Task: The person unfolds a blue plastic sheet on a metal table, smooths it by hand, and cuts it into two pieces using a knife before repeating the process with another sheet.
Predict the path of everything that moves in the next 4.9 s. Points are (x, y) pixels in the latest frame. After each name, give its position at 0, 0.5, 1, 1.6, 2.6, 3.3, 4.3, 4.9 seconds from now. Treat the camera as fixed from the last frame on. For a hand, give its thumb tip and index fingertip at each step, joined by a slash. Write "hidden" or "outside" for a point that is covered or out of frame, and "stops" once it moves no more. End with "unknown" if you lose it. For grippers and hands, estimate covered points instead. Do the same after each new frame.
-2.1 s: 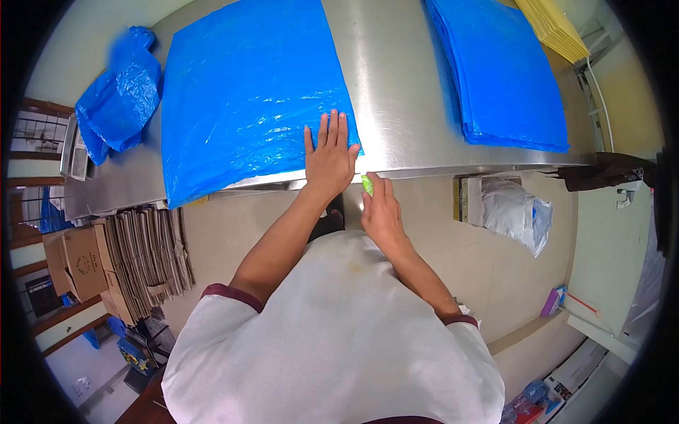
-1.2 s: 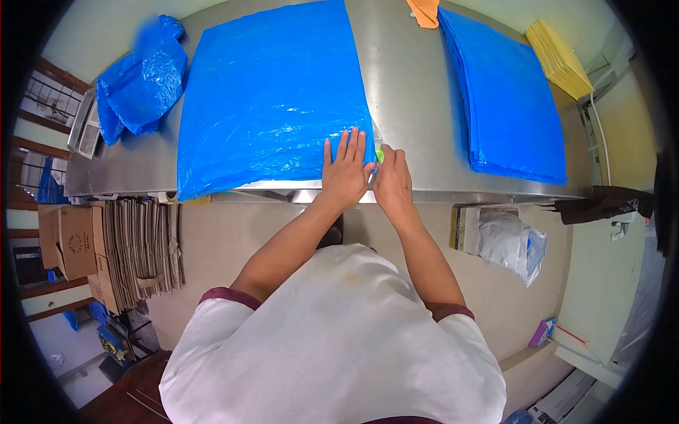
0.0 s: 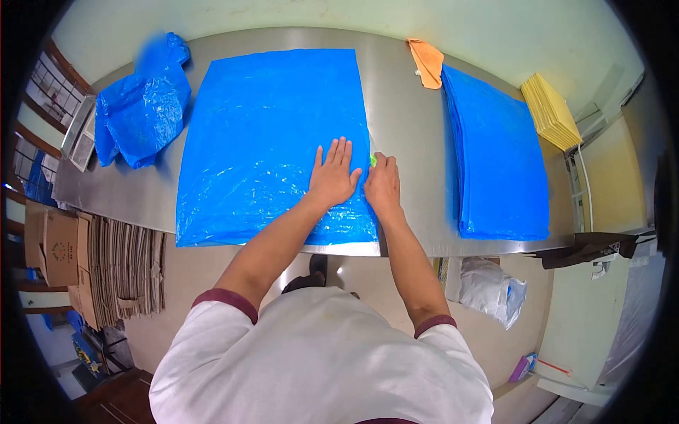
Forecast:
flat blue plastic sheet: (276, 146) (276, 152) (277, 158) (284, 182) (312, 162) (324, 151) (327, 138) (328, 119)
green-handled knife: (372, 157) (368, 120) (372, 135) (381, 170) (391, 174) (392, 169) (396, 123) (405, 72)
right hand: (373, 169)/(379, 154) (370, 132)/(374, 121) (372, 146)/(378, 135) (381, 181)/(387, 166) (386, 194)/(397, 177) (388, 191)/(397, 175) (393, 145)/(402, 131) (403, 93)/(413, 80)

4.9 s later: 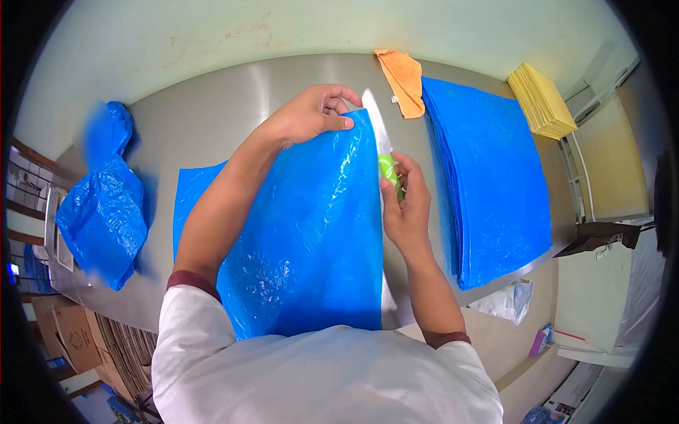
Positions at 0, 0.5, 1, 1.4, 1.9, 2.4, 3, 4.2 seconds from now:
flat blue plastic sheet: (295, 238) (296, 247) (349, 257) (480, 196) (495, 188) (498, 187) (503, 183) (493, 179)
green-handled knife: (385, 156) (389, 197) (390, 205) stops
left hand: (352, 126)/(359, 108) (340, 132)/(341, 127) outside (510, 4)/(504, 0) (503, 78)/(501, 75) (504, 97)/(502, 95) (512, 102)/(507, 88) (322, 415)/(311, 414)
right hand: (385, 179)/(396, 157) (390, 221)/(406, 202) (434, 341)/(439, 331) (546, 282)/(544, 278) (548, 249)/(546, 249) (550, 247)/(549, 248) (546, 250)/(545, 252) (365, 385)/(359, 380)

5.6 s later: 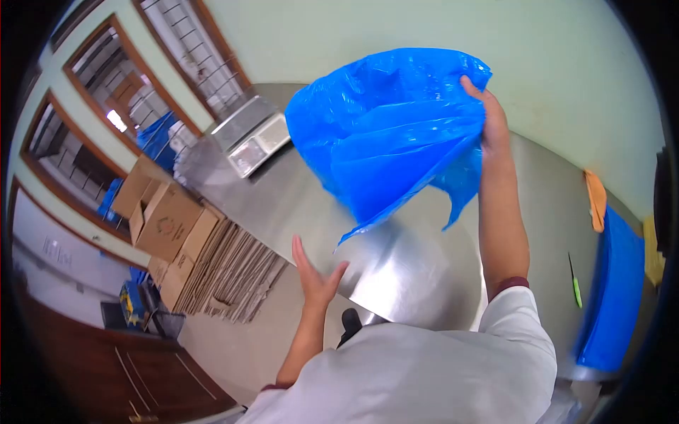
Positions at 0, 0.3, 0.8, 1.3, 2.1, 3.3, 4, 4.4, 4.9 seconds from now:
crumpled blue plastic sheet: (387, 132) (436, 225) (489, 263) (500, 283) (520, 263) (507, 257) (483, 243) (487, 246) (470, 250)
crumpled blue plastic sheet: hidden hidden hidden (422, 188) (375, 228) (371, 233) (319, 122) (355, 147) (339, 139)
left hand: (345, 263)/(301, 239) (423, 236)/(419, 218) (432, 290)/(434, 279) (390, 163)/(398, 163) (285, 182)/(291, 182) (313, 181)/(305, 178) (253, 71)/(248, 68) (361, 207)/(371, 191) (394, 182)/(382, 163)
right hand: (463, 78)/(453, 82) (536, 164)/(518, 161) (471, 293)/(475, 286) (530, 290)/(527, 281) (592, 290)/(594, 290) (565, 312)/(575, 306) (521, 309)/(530, 309) (523, 316)/(531, 315) (483, 337)/(486, 331)

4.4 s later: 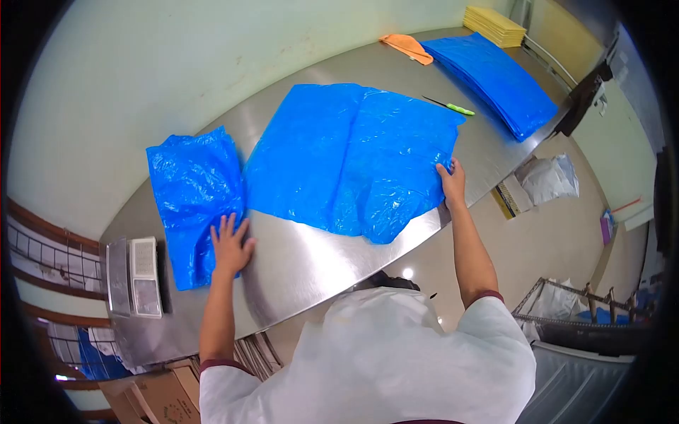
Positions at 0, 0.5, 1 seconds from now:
crumpled blue plastic sheet: (355, 157) (345, 165) (346, 158)
crumpled blue plastic sheet: (197, 204) (183, 211) (183, 211)
left hand: (245, 238)/(239, 220) (246, 196)/(226, 194) (240, 238)/(237, 242)
right hand: (439, 164)/(444, 158) (432, 208)/(429, 203) (445, 152)/(441, 151)

